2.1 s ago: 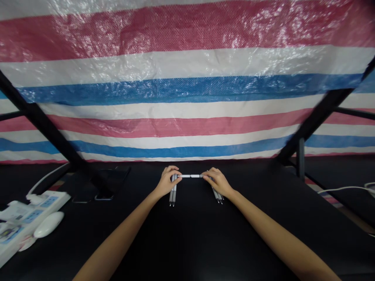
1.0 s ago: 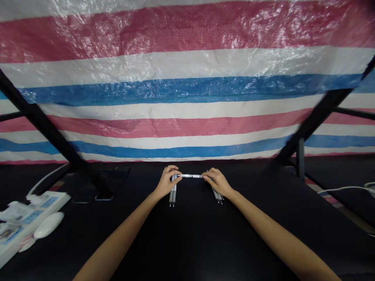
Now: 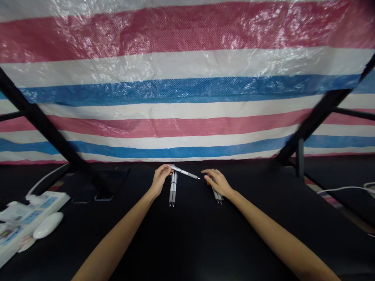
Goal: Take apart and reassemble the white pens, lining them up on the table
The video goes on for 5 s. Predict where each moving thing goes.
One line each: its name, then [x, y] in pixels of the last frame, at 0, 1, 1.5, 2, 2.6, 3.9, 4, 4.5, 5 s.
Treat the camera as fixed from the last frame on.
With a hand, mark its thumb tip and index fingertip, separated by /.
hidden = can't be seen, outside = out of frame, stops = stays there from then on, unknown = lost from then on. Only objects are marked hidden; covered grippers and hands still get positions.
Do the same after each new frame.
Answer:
white pen with grey grip: [185, 173] [168, 182] [169, 184] [167, 181] [171, 185] [173, 186] [174, 185] [177, 190] [177, 190]
left hand: [172, 167]/[173, 167] [169, 166]/[170, 164] [170, 167]/[171, 165] [167, 166]/[167, 163] [172, 167]/[172, 166] [173, 168]/[173, 167] [173, 167]/[173, 165] [181, 178]/[182, 170] [181, 178]/[183, 174]
right hand: [205, 175]/[201, 173] [204, 175]/[202, 177] [205, 175]/[203, 178] stops

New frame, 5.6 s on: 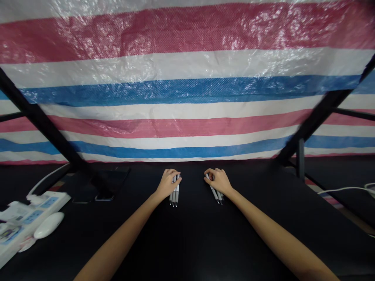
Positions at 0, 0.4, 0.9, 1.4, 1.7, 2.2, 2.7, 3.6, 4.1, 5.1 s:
white pen with grey grip: [213, 189] [211, 186] [206, 174] [193, 180] [190, 174] stops
left hand: [180, 177]/[182, 174] [180, 177]/[182, 175] [181, 178]/[183, 175] [183, 179]/[185, 179] [177, 171]/[178, 174] [177, 171]/[178, 174] [176, 171]/[175, 179] [176, 171]/[176, 176] [177, 171]/[176, 176] [179, 173]/[177, 181]
right hand: [205, 177]/[205, 176] [207, 176]/[205, 172] [203, 171]/[199, 172] [198, 182]/[191, 178] [199, 177]/[196, 175] stops

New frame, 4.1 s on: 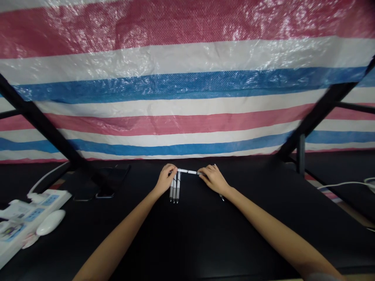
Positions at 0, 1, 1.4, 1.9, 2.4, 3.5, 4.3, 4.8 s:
left hand: [177, 168]/[177, 173] [179, 170]/[177, 178] [171, 165]/[169, 174] [166, 164]/[166, 172] [167, 164]/[167, 172] [172, 164]/[170, 174] [178, 170]/[179, 175] [180, 173]/[181, 171]

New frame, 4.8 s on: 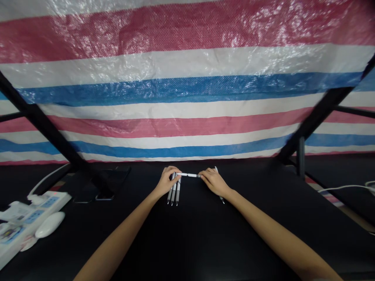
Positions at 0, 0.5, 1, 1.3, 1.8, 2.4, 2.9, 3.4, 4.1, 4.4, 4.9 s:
left hand: [180, 175]/[181, 173] [180, 175]/[181, 172] [181, 176]/[183, 174] [181, 181]/[186, 181] [175, 170]/[178, 172] [178, 173]/[179, 174] [176, 171]/[176, 166] [178, 177]/[180, 167] [180, 176]/[181, 174] stops
right hand: [201, 176]/[197, 177] [201, 175]/[198, 178] [201, 176]/[199, 180] [201, 174]/[202, 183] [200, 172]/[200, 181] [199, 174]/[200, 183] [200, 173]/[200, 182] [199, 174]/[199, 183] [199, 175]/[201, 184] [197, 178]/[197, 179] [198, 175]/[198, 181]

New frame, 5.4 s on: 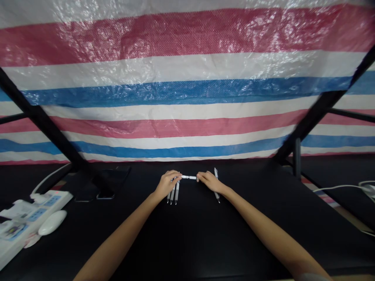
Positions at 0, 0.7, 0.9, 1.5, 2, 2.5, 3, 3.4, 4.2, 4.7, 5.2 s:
white pen with grey grip: [189, 177] [189, 178] [189, 177] [189, 176] [188, 174] [187, 175] [176, 183] [173, 183] [172, 184] [171, 183] [169, 183]
left hand: [181, 177]/[183, 176] [182, 177]/[184, 176] [181, 176]/[183, 175] [181, 176]/[182, 175] [177, 172]/[178, 171] [177, 172]/[178, 170] [169, 166]/[169, 163] stops

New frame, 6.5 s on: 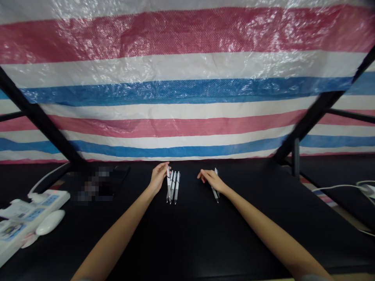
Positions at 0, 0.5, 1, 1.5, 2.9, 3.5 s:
white pen with grey grip: [169, 183] [168, 189] stops
white pen with grey grip: [214, 190] [214, 190] [214, 190] [211, 185] [214, 174] [196, 178]
left hand: [168, 164]/[169, 163] [177, 173]/[177, 168] [179, 175]/[181, 169] [180, 180]/[184, 172] [181, 178]/[182, 173] [183, 178]/[184, 175]
right hand: [201, 169]/[198, 179] [201, 169]/[198, 179] [202, 168]/[198, 178] [205, 165]/[205, 168] [209, 169]/[205, 165] [200, 179]/[192, 176]

